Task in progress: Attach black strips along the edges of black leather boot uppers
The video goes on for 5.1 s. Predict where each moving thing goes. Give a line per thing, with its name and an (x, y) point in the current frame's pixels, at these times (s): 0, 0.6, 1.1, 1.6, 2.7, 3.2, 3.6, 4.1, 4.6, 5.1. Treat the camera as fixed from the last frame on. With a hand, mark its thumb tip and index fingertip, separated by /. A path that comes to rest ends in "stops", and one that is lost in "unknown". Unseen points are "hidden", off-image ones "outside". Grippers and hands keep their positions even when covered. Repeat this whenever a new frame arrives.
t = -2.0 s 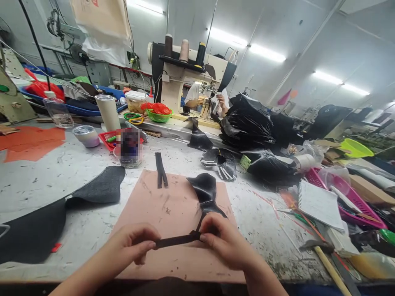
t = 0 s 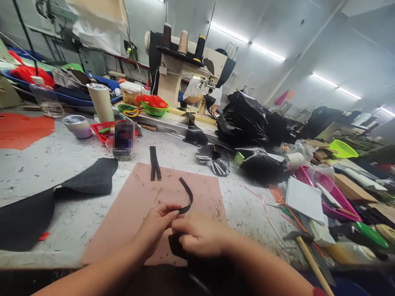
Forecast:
black leather boot upper: (201, 265) (210, 271) (212, 271) (216, 270) stops
black strip: (188, 196) (200, 207) (201, 207) (204, 212) (200, 212) (204, 220) (204, 215) (203, 235) (211, 225) (210, 223)
left hand: (182, 213)/(180, 209) (196, 230)/(199, 222) (198, 232)/(199, 224) (201, 231)/(197, 222) (198, 237)/(199, 241) (197, 237)/(194, 242) (191, 238)/(198, 246) (200, 242)/(197, 245) (206, 239)/(193, 241) (208, 241)/(198, 240)
right hand: (181, 245)/(178, 249) (198, 234)/(204, 242) (199, 235)/(202, 242) (201, 239)/(208, 239) (203, 241)/(209, 247) (210, 238)/(214, 245) (206, 235)/(210, 243) (211, 234)/(211, 241) (211, 235)/(216, 245) (209, 235)/(215, 246)

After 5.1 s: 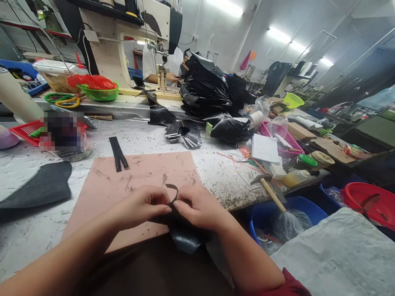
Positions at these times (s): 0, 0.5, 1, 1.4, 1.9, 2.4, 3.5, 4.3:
black leather boot upper: (186, 230) (185, 231) (184, 230) (184, 230) (182, 228) (180, 226) (174, 225) (173, 225)
left hand: (172, 210)/(165, 213) (173, 213)/(171, 211) (174, 206)/(170, 208) (174, 207)/(175, 206) (174, 204)/(174, 207) (173, 206)/(176, 205) (171, 205)/(174, 203) (180, 200)/(177, 203)
right hand: (175, 205)/(181, 212) (176, 204)/(183, 208) (182, 206)/(189, 210) (182, 204)/(187, 210) (181, 209)/(189, 210) (183, 205)/(188, 209) (181, 204)/(187, 209) (182, 202)/(186, 206)

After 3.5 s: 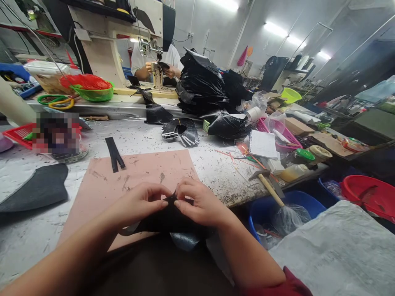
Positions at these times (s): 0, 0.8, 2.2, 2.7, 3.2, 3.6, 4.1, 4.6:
black leather boot upper: (173, 224) (173, 223) (142, 82) (144, 112) stops
black strip: (116, 153) (116, 153) (116, 153) (116, 153) (111, 165) (112, 165) (152, 190) (150, 203)
black strip: (112, 155) (112, 155) (112, 155) (112, 155) (106, 168) (105, 167) (151, 193) (148, 210)
left hand: (167, 204)/(171, 202) (175, 198)/(173, 202) (71, 205)/(87, 200) (77, 226)/(87, 223) (73, 227)/(84, 227) (73, 228)/(85, 228) (127, 213)/(137, 197) (101, 214)/(104, 205)
right hand: (177, 203)/(183, 207) (177, 200)/(182, 204) (124, 90)/(121, 83) (85, 152)/(63, 151) (108, 163)/(113, 155) (110, 154)/(113, 157) (154, 207)/(156, 184) (157, 217)/(151, 205)

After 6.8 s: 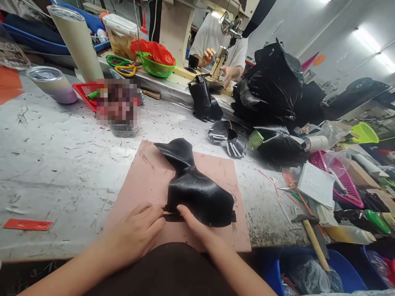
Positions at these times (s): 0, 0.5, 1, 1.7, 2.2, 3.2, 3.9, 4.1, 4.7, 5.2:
black strip: (201, 215) (201, 215) (201, 213) (205, 210) (205, 209) (196, 214) (197, 212) (197, 211) (189, 206) (170, 192)
black strip: (179, 220) (179, 218) (183, 219) (191, 216) (193, 216) (200, 219) (206, 220) (207, 220) (193, 216) (173, 199)
left hand: (155, 225)/(161, 231) (163, 227)/(163, 229) (162, 225)/(164, 228) (183, 230)/(179, 210) (186, 223)/(186, 210) (184, 211)/(193, 209) (192, 218)/(199, 211) (192, 219)/(201, 212) (205, 246)/(208, 214) (203, 215)/(196, 213)

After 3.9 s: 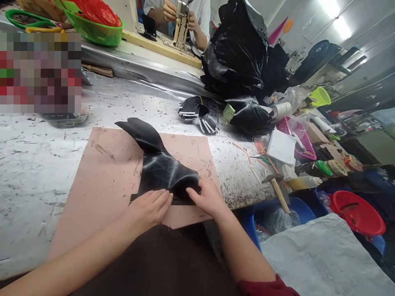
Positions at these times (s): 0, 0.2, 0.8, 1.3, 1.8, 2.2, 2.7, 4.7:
black leather boot upper: (160, 164) (161, 165) (163, 163) (164, 169) (168, 173) (167, 173) (167, 174) (176, 169)
black strip: (173, 197) (173, 196) (164, 194) (136, 186) (139, 184) (137, 183) (137, 180) (181, 196)
black strip: (179, 202) (181, 202) (166, 202) (133, 191) (137, 188) (135, 187) (134, 185) hidden
left hand: (164, 204)/(172, 196) (165, 205)/(175, 196) (181, 227)/(182, 196) (169, 199)/(166, 198) (171, 200)/(163, 196) (175, 206)/(165, 198) unknown
right hand: (189, 189)/(188, 189) (189, 188)/(192, 192) (189, 192)/(188, 193) (175, 202)/(174, 196) (175, 206)/(173, 202) (178, 203)/(179, 202) (180, 203)/(178, 199) (248, 169)/(246, 172)

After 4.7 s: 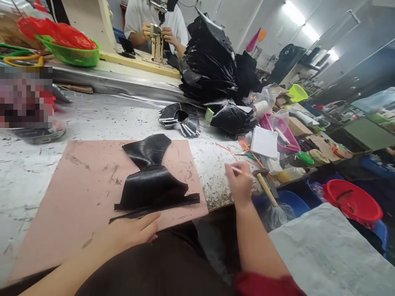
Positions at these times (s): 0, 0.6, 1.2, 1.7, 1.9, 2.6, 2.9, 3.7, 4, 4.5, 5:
black leather boot upper: (151, 174) (151, 174) (151, 174) (151, 174) (151, 174) (151, 174) (151, 174) (151, 184) (147, 197) (119, 216) (114, 220)
black strip: (158, 203) (158, 203) (158, 203) (158, 203) (158, 203) (158, 203) (158, 203) (163, 213) (163, 228) (138, 262) (111, 259)
black strip: hidden (154, 209) (154, 208) (155, 208) (155, 208) (155, 208) (166, 211) (161, 225) (218, 194) (84, 241) (13, 232)
white marking pen: (242, 172) (185, 207) (182, 207) (181, 207) (182, 207) (193, 207) (218, 182) (237, 199) stops
right hand: (226, 168)/(225, 171) (179, 202)/(175, 208) (177, 203)/(173, 210) (177, 203)/(174, 209) (177, 202)/(174, 209) (191, 199)/(187, 208) (219, 181)/(221, 183) (147, 224)/(138, 224) (227, 185)/(227, 190) (119, 208)/(116, 215) (55, 207)/(58, 212)

